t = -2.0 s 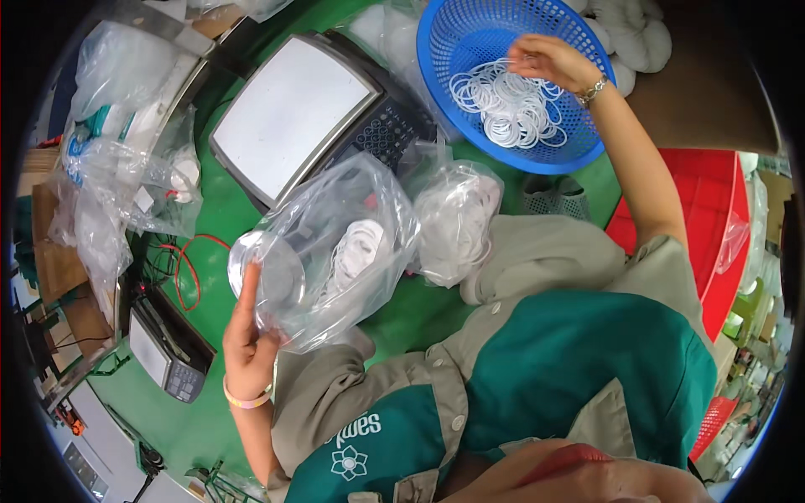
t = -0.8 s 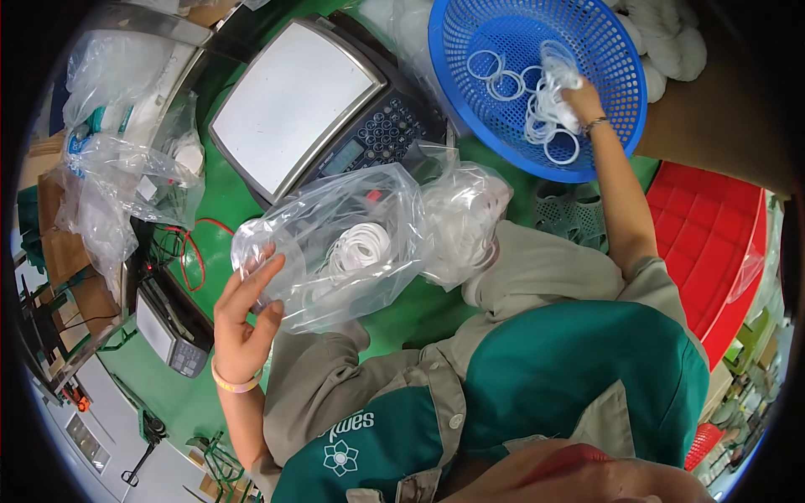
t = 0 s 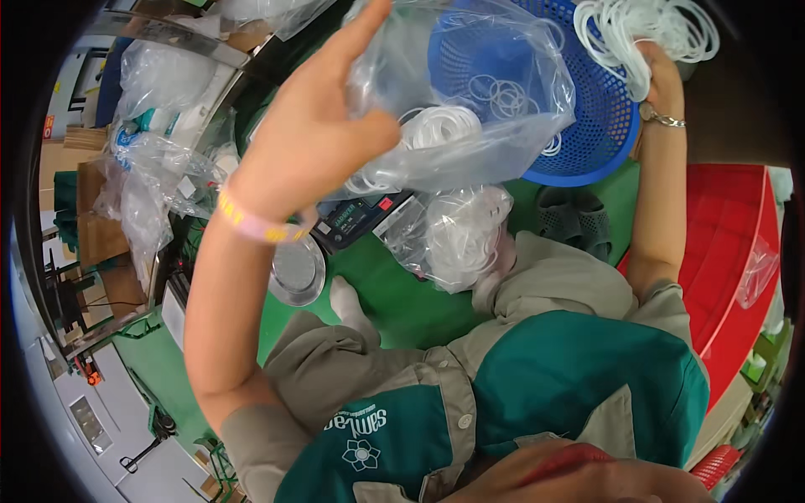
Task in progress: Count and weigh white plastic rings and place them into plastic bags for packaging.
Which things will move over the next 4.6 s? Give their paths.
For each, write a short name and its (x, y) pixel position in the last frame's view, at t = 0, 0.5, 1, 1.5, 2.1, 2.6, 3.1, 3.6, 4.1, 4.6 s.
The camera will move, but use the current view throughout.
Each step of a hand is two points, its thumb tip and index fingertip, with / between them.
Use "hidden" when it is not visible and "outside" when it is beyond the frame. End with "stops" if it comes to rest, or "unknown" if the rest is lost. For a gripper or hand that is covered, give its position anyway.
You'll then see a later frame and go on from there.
large clear bag of white rings: (455, 111) (452, 137) (336, 177) (274, 187) (264, 190) (304, 209) (310, 117) (262, 122) (273, 144) (270, 168)
large bunch of white rings: (639, 35) (448, 112) hidden hidden hidden hidden hidden hidden hidden hidden
small bunch of white rings: (506, 101) (506, 101) (518, 115) (542, 150) (533, 179) (490, 57) hidden hidden hidden hidden
single white plastic ring: hidden hidden hidden hidden hidden (512, 168) (512, 168) (512, 168) (518, 177) (465, 141)
left hand: (372, 122)/(381, 16) (449, 107)/outside (244, 251)/(180, 168) (197, 268)/(144, 207) (187, 272)/(137, 209) (219, 264)/(170, 169) unknown
right hand: (630, 40)/(623, 36) (453, 121)/(424, 94) (492, 71)/(493, 60) (524, 158)/(527, 150) (533, 194)/(518, 175) (509, 52)/(488, 34) outside (456, 37)/(455, 39) (527, 180)/(530, 185) (511, 130)/(508, 128)

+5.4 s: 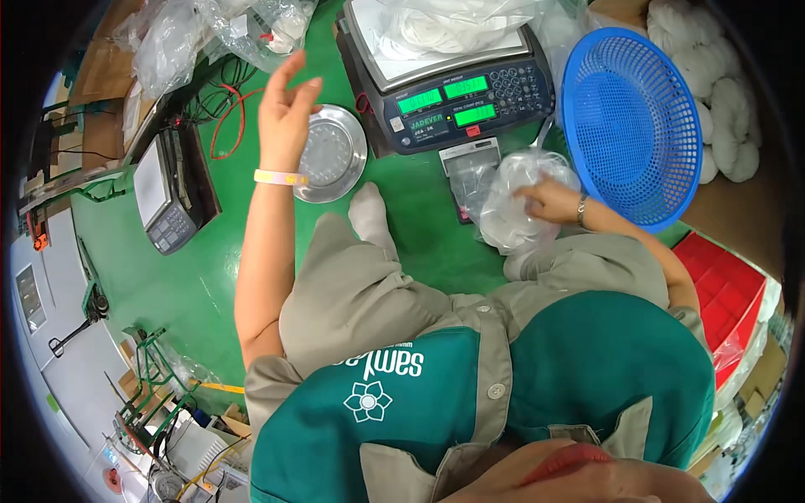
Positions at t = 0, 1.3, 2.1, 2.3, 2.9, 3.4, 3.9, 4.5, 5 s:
left hand: (316, 79)/(300, 54) (393, 194)/(392, 177) (371, 233)/(375, 222) stops
right hand: (528, 216)/(514, 197) (551, 159)/(540, 157) (536, 141)/(540, 142) (531, 135)/(536, 124) (526, 129)/(532, 109) (521, 133)/(520, 106) (523, 109)/(516, 83) (518, 141)/(502, 106) (517, 142)/(502, 109)

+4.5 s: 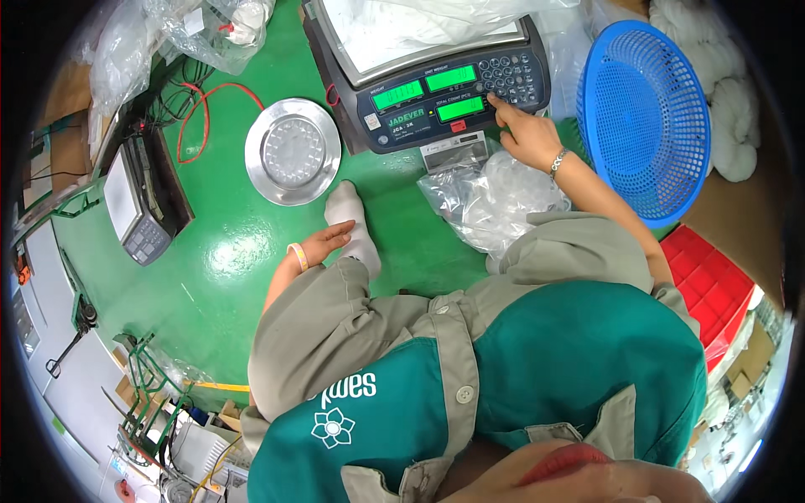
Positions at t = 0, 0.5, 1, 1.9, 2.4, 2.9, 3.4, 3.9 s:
large clear bag of white rings: (430, 19) (430, 19) (430, 19) (430, 19) outside (183, 195) (134, 219) (129, 220)
right hand: (508, 133)/(491, 95) (507, 135)/(492, 99) (518, 102)/(515, 70) (589, 153)/(593, 151) (656, 298)/(648, 285) (664, 271)/(649, 262) (677, 276)/(670, 267) (732, 345)/(735, 331)

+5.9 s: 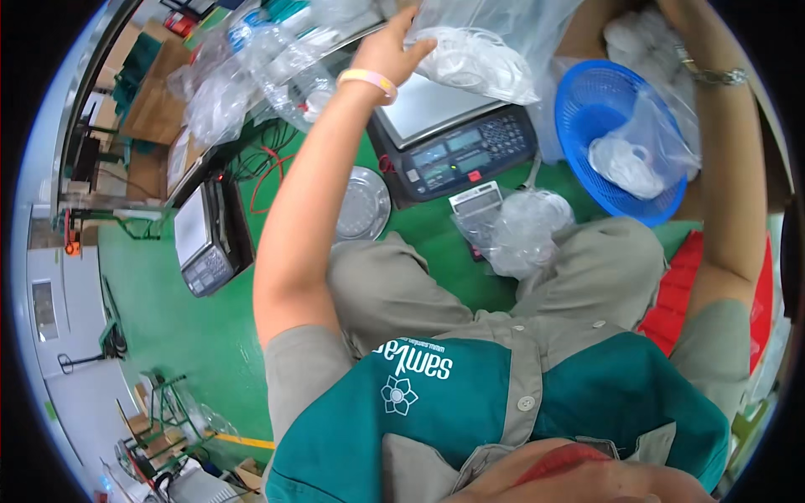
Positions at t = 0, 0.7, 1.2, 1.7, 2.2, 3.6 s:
clear bag of white rings: (484, 53) (430, 92) (438, 114) (438, 114) (438, 114) (426, 85)
left hand: (438, 48)/(412, 13) (384, 21)/outside (437, 66)/(446, 55) (496, 225)/(489, 227) (489, 202)/(505, 196) (377, 29)/outside
right hand: outside (530, 54)/outside (546, 219)/(543, 219) (545, 271)/(537, 271) (557, 240)/(555, 231) (567, 202)/(561, 201)

